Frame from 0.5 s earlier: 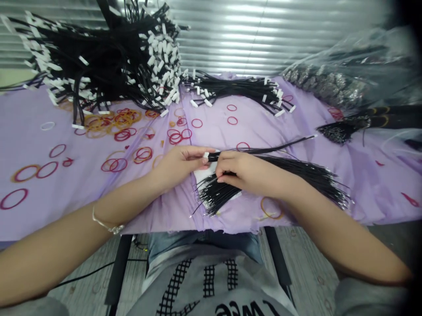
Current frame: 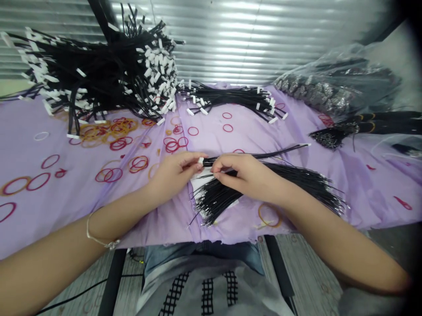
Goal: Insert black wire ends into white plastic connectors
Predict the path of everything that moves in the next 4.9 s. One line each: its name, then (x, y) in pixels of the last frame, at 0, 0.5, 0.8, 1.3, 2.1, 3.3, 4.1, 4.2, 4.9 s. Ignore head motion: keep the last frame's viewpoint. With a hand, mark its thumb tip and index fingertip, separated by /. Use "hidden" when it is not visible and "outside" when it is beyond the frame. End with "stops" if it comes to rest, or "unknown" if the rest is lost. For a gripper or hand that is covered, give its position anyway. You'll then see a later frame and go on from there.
black wire harness with white connectors: (257, 156) (266, 156) (266, 156) (267, 157) (265, 158) (258, 160) stops
left hand: (203, 165)/(209, 157) (207, 165)/(210, 159) (206, 166)/(211, 161) (208, 166)/(211, 162) (210, 169)/(214, 163) (210, 171)/(213, 166) (204, 167)/(208, 162) stops
right hand: (218, 176)/(216, 179) (226, 169)/(225, 172) (226, 169)/(225, 173) (226, 169)/(225, 173) (222, 169)/(221, 175) (215, 170)/(213, 176) (219, 184)/(218, 189) (219, 182)/(219, 189) (221, 177)/(216, 180)

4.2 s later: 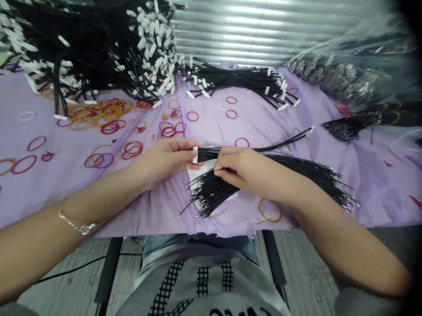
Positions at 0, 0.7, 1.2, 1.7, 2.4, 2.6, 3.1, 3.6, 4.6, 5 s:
black wire harness with white connectors: (257, 150) (261, 150) (263, 149) (266, 149) (264, 149) (264, 149) (263, 150) (264, 149) (260, 151) (258, 151)
right hand: (218, 173)/(218, 180) (220, 167)/(214, 171) (220, 163)/(220, 168) (219, 164)/(219, 169) (220, 162)/(221, 170) (220, 163)/(220, 170) (220, 162)/(221, 170) (219, 162)/(219, 170) (214, 163)/(214, 170) (210, 162)/(209, 169)

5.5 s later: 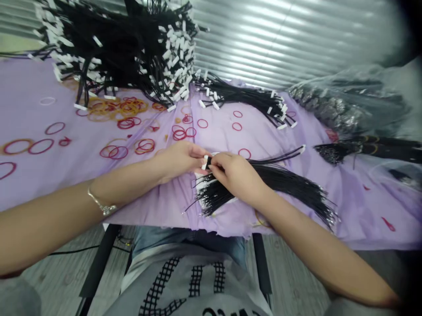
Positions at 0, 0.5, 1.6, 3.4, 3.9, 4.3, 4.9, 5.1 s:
black wire harness with white connectors: (257, 162) (269, 153) hidden hidden hidden hidden hidden hidden
partly wired black harness with white connectors: hidden hidden hidden hidden hidden hidden (356, 18) outside
left hand: (212, 166)/(219, 162) (225, 157)/(229, 143) (237, 217)/(243, 161) (210, 155)/(215, 146) (203, 141)/(204, 143) (207, 150)/(206, 154) (205, 148)/(206, 149) (199, 134)/(207, 133)
right hand: (212, 166)/(212, 171) (246, 148)/(244, 147) unknown

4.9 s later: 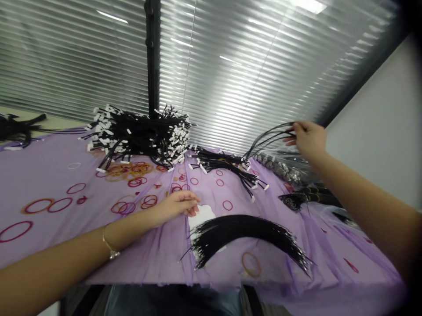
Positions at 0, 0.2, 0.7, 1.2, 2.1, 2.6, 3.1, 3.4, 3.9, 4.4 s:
partly wired black harness with white connectors: (267, 136) (275, 134) (225, 162) (199, 157) (222, 178) (225, 199) (223, 199) (224, 200) (228, 200) (229, 200)
small rubber-banded bunch of black cables with white connectors: (234, 169) (234, 169) (234, 169) (234, 169) (241, 175) (249, 178) stops
left hand: (200, 202)/(200, 202) (196, 192)/(201, 190) (174, 166)/(182, 165) (139, 148)/(156, 147) (196, 187)/(198, 185) (200, 206)/(204, 202) (200, 207)/(203, 206) (202, 210)/(204, 208) (204, 216)/(206, 215) (206, 217)/(208, 217)
right hand: (293, 128)/(286, 128) (317, 129)/(307, 130) (279, 158)/(274, 157) (244, 167)/(246, 163) (240, 185)/(239, 173) (213, 242)/(213, 247) (216, 235)/(216, 237) (216, 224)/(217, 228) (215, 218)/(216, 221) (216, 218)/(215, 222)

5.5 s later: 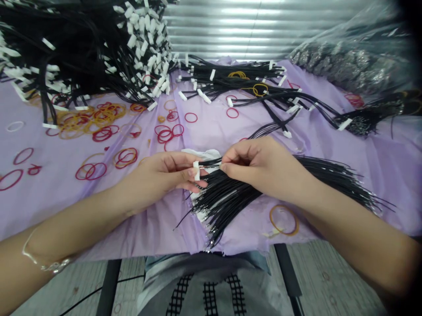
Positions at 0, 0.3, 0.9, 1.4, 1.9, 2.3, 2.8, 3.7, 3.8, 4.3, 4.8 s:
partly wired black harness with white connectors: (251, 138) (252, 138) (252, 139) (252, 138) (252, 138) (251, 138) (248, 141) (241, 145) (239, 144) stops
left hand: (205, 173)/(210, 169) (204, 172)/(210, 168) (205, 173)/(211, 171) (205, 173)/(211, 169) (204, 173)/(211, 169) (204, 174)/(211, 169) (205, 176)/(212, 169) (205, 182)/(213, 181) (206, 184)/(213, 182) (206, 184)/(215, 179) (205, 180)/(215, 172)
right hand: (226, 170)/(226, 177) (226, 172)/(227, 179) (226, 171)/(225, 178) (226, 171)/(224, 177) (226, 172)/(225, 179) (226, 171)/(225, 179) (223, 175)/(223, 181) (220, 179)/(222, 185) (219, 179)/(221, 185) (216, 180)/(218, 185) (216, 175)/(211, 181)

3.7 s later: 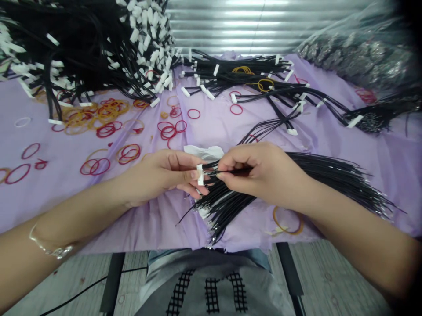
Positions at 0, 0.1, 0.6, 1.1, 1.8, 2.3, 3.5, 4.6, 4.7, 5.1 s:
partly wired black harness with white connectors: (245, 140) (244, 140) (243, 141) (242, 138) (239, 139) (249, 124) (247, 134) (223, 162) (226, 152) (246, 136)
left hand: (208, 179)/(216, 177) (208, 180)/(216, 179) (209, 181)/(218, 176) (208, 177)/(218, 169) (208, 174)/(214, 172) (212, 170)/(221, 165) (208, 172)/(215, 163) (210, 174)/(218, 169) (207, 169)/(213, 162) (203, 170)/(210, 160)
right hand: (223, 176)/(225, 182) (222, 175)/(224, 182) (219, 177)/(220, 182) (219, 171)/(213, 178) (216, 171)/(212, 179) (218, 166)/(214, 161) (222, 166)/(221, 169) (224, 165)/(219, 167) (229, 172)/(222, 175) (226, 191)/(224, 196)

